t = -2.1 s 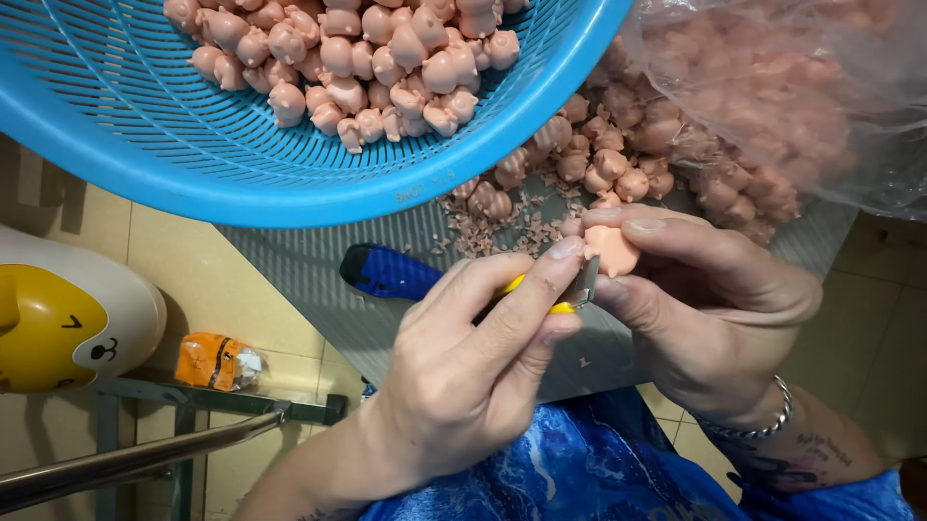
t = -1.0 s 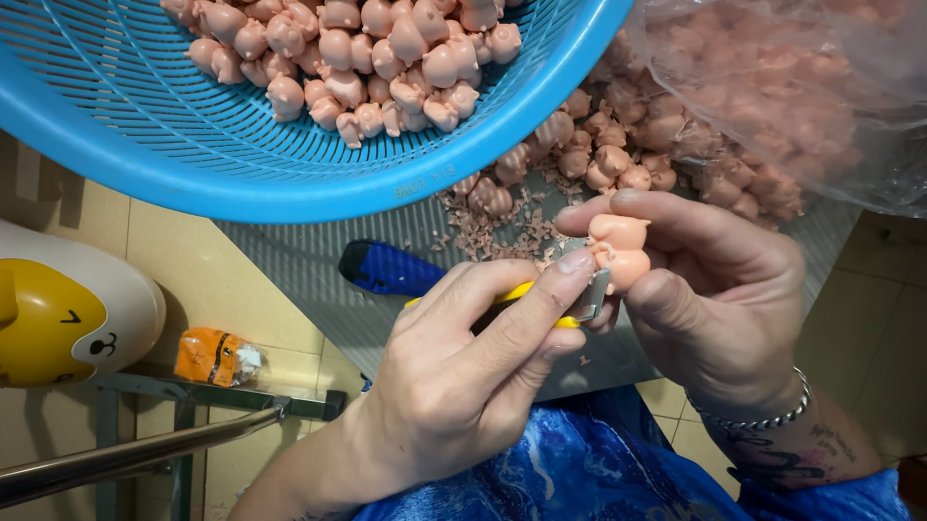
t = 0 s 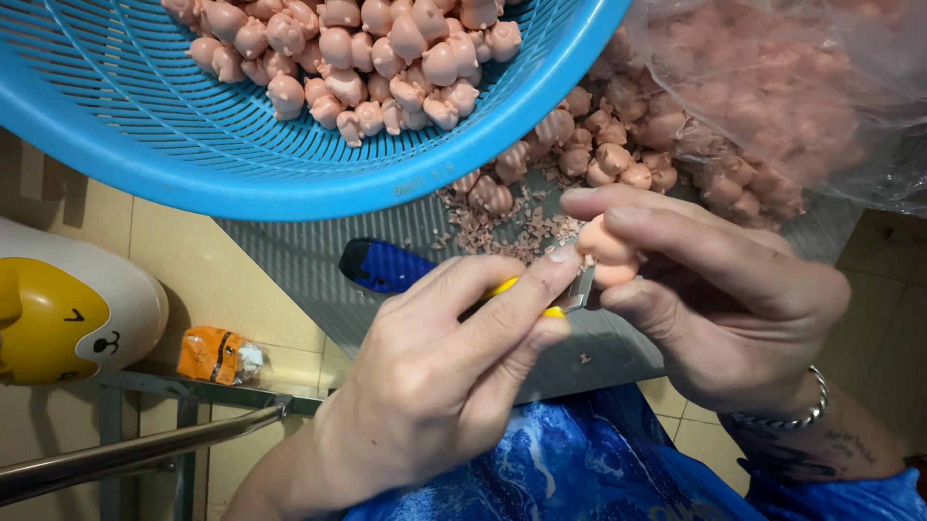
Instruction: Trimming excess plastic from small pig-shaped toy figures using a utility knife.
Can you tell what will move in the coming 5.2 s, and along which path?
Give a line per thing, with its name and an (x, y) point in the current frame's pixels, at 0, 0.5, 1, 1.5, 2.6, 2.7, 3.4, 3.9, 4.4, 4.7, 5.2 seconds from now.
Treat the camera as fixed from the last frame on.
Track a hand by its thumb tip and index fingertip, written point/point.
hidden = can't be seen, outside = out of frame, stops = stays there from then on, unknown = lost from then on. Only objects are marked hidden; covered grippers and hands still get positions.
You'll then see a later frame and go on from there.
yellow utility knife: (542, 297) (515, 281) (531, 284) (552, 293) (555, 296) (552, 288) (557, 309) (551, 312) (537, 306) (539, 302) (543, 319)
pink toy pig: hidden (621, 200) (618, 206) (632, 238) (627, 257) (620, 264) (641, 247) (632, 258) (618, 268) (620, 258) (634, 262)
left hand: (556, 326)/(571, 263) (524, 305)/(531, 228) (536, 308)/(546, 233) (557, 314)/(566, 244) (580, 318)/(584, 260) (573, 309)/(575, 245) (583, 330)/(582, 269) (582, 339)/(579, 273) (574, 326)/(577, 265) (560, 323)/(560, 260) (575, 349)/(593, 280)
right hand: (607, 301)/(616, 217) (584, 124)/outside (615, 226)/(633, 180) (652, 269)/(628, 195) (608, 302)/(619, 219) (600, 305)/(614, 229) (652, 285)/(650, 187) (623, 308)/(649, 224) (608, 315)/(632, 237) (621, 299)/(633, 218) (678, 273)/(631, 207)

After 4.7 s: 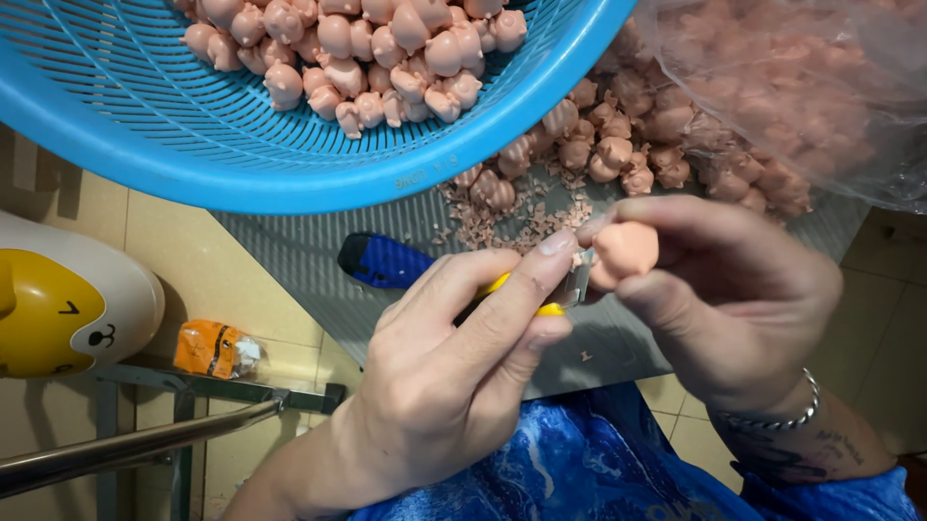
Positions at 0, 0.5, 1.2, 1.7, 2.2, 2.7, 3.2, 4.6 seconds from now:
yellow utility knife: (539, 297) (542, 314) (543, 320) (532, 316) (538, 306) (552, 306) (522, 310) (593, 222)
pink toy pig: (623, 253) (637, 258) (633, 265) (618, 262) (621, 248) (628, 211) hidden hidden
left hand: (560, 318)/(561, 254) (574, 345)/(594, 274) (578, 348)/(599, 283) (562, 347)/(584, 279) (558, 328)/(570, 262) (561, 324)/(574, 241) (535, 333)/(535, 248) (604, 246)/(612, 172)
right hand: (623, 295)/(637, 213) (682, 269)/(635, 201) (676, 277)/(640, 207) (635, 283)/(631, 210) (657, 258)/(610, 189) (661, 218)/(630, 153) (664, 137)/(687, 27) (632, 257)/(668, 168)

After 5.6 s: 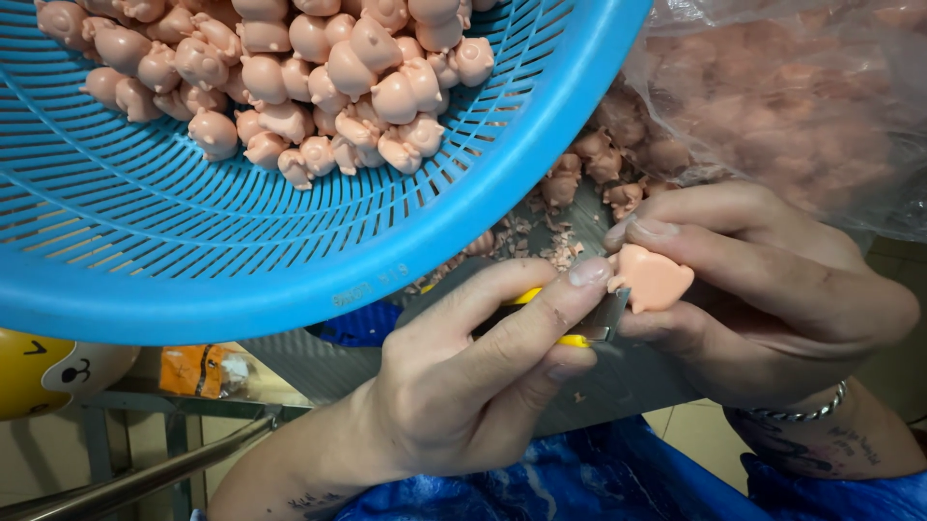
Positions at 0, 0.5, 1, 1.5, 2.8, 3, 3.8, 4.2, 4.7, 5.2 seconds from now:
yellow utility knife: (562, 321) (562, 321) (558, 328) (541, 330) (539, 310) (538, 307) (555, 302) (565, 312) (559, 309) (544, 365)
pink toy pig: (650, 278) (650, 286) (658, 273) (651, 249) (632, 254) (628, 254) (622, 249) (621, 255) (620, 265) (642, 201)
left hand: (583, 352)/(592, 284) (587, 353)/(599, 291) (567, 346)/(569, 274) (563, 360)/(553, 281) (580, 338)/(600, 281) (572, 334)/(594, 273) (582, 336)/(585, 265) (578, 339)/(577, 253) (568, 340)/(578, 266) (542, 399)/(591, 272)
right hand: (622, 327)/(646, 238) (617, 324)/(636, 246) (638, 316)/(632, 217) (679, 282)/(662, 185) (650, 307)/(629, 194) (644, 303)/(630, 195) (641, 299)/(627, 189) (641, 307)/(622, 195) (628, 314)/(623, 208) (655, 255)/(650, 138)

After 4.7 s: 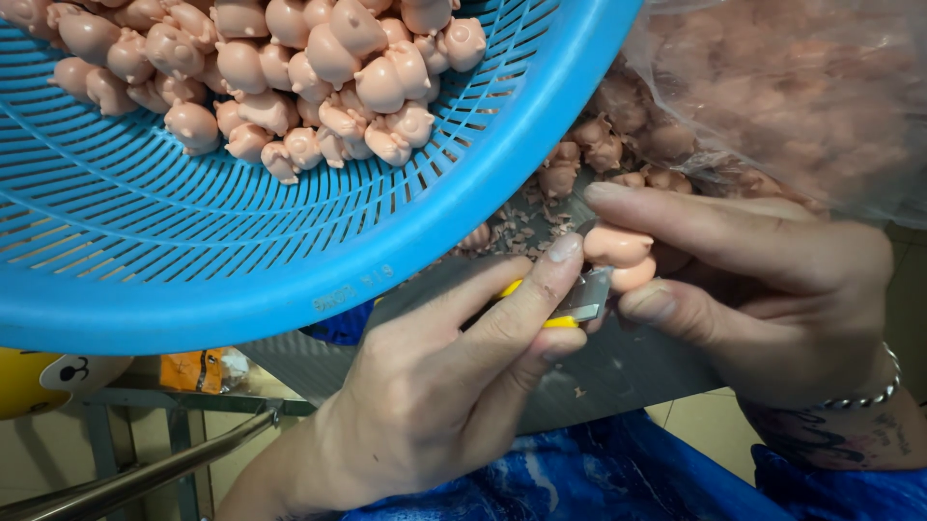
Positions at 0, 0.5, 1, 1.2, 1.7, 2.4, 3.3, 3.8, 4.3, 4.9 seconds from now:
yellow utility knife: (553, 307) (538, 368) (480, 376) (484, 373) (503, 362) (452, 370) (499, 348) (520, 342) (529, 343) (526, 338)
pink toy pig: (618, 256) (642, 187) (665, 165) (661, 184) (644, 205) hidden hidden hidden hidden hidden
pink toy pig: hidden hidden hidden hidden hidden (627, 194) (605, 265) (611, 279) (621, 291) (608, 262)
left hand: (564, 338)/(572, 261) (536, 404)/(587, 267) (445, 341)/(570, 295) (460, 343)/(568, 331) (474, 346)/(565, 339) (534, 405)/(520, 390) (544, 398)/(503, 250) (572, 384)/(530, 249) (577, 371)/(541, 253) (561, 365)/(542, 237)
right hand: (628, 308)/(622, 195) (656, 245)/(650, 118) (722, 189)/(672, 86) (757, 152)/(638, 114) (730, 150)/(592, 144) (644, 223)/(629, 151) (608, 330)/(585, 226) (603, 331)/(589, 238) (600, 332)/(597, 247) (654, 267)/(609, 199)

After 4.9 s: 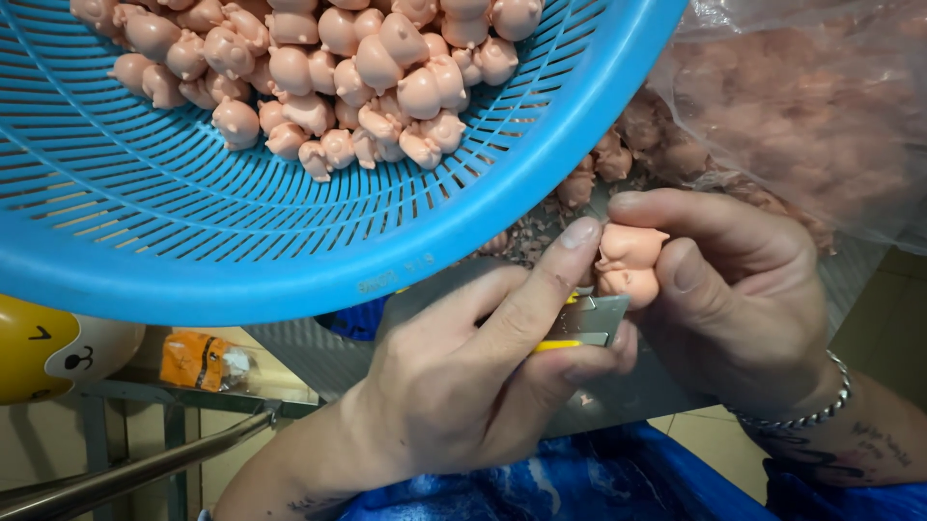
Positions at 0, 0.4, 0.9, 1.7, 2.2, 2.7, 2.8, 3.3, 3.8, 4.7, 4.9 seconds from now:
yellow utility knife: (565, 323) (568, 322) (570, 321) (570, 322) (569, 318) (530, 346) (522, 349) (567, 387) (574, 328) (559, 317) (561, 319)
pink toy pig: hidden (686, 196) (686, 196) (686, 196) (686, 196) (686, 196) (686, 196) (691, 209) (657, 243) (641, 280) (642, 289)
left hand: (596, 349)/(584, 229) (599, 344)/(584, 237) (587, 338)/(582, 245) (592, 356)/(600, 244) (592, 343)/(600, 240) (555, 384)/(564, 251) (552, 386)/(565, 277) (597, 425)/(601, 325) (606, 363)/(597, 247) (605, 354)/(584, 250) (604, 353)/(590, 260)
right hand: (675, 267)/(632, 204) (668, 263)/(617, 220) (671, 266)/(622, 223) (662, 279)/(622, 225) (668, 274)/(615, 223) (761, 124)/(604, 48) (748, 104)/(720, 136) (693, 224)/(702, 201) (689, 301)/(678, 201) (620, 327)/(633, 235) (618, 330)/(635, 239)

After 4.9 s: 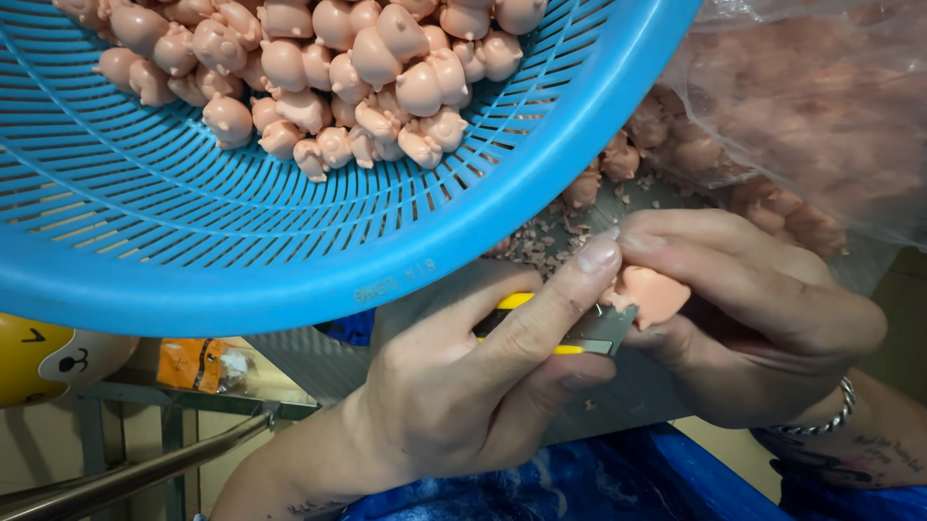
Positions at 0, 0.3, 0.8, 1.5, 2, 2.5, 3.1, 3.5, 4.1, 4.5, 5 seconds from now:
pink toy pig: (649, 294) (646, 298) (645, 298) (642, 262) (634, 265) (630, 266) (637, 270) (636, 274) (640, 285) (639, 290) (654, 265)
left hand: (610, 363)/(596, 266) (608, 360)/(600, 265) (611, 356)/(592, 275) (593, 372)/(568, 272) (607, 364)/(584, 258) (581, 341)/(588, 254) (607, 349)/(592, 258) (606, 347)/(592, 261) (593, 359)/(600, 265) (594, 352)/(603, 266) (594, 365)/(573, 243)
right hand: (624, 336)/(641, 243) (620, 332)/(639, 253) (620, 330)/(639, 252) (643, 301)/(613, 222) (649, 331)/(621, 208) (650, 328)/(616, 209) (652, 331)/(626, 229) (651, 332)/(621, 231) (636, 333)/(627, 240) (630, 336)/(623, 247) (672, 322)/(640, 199)

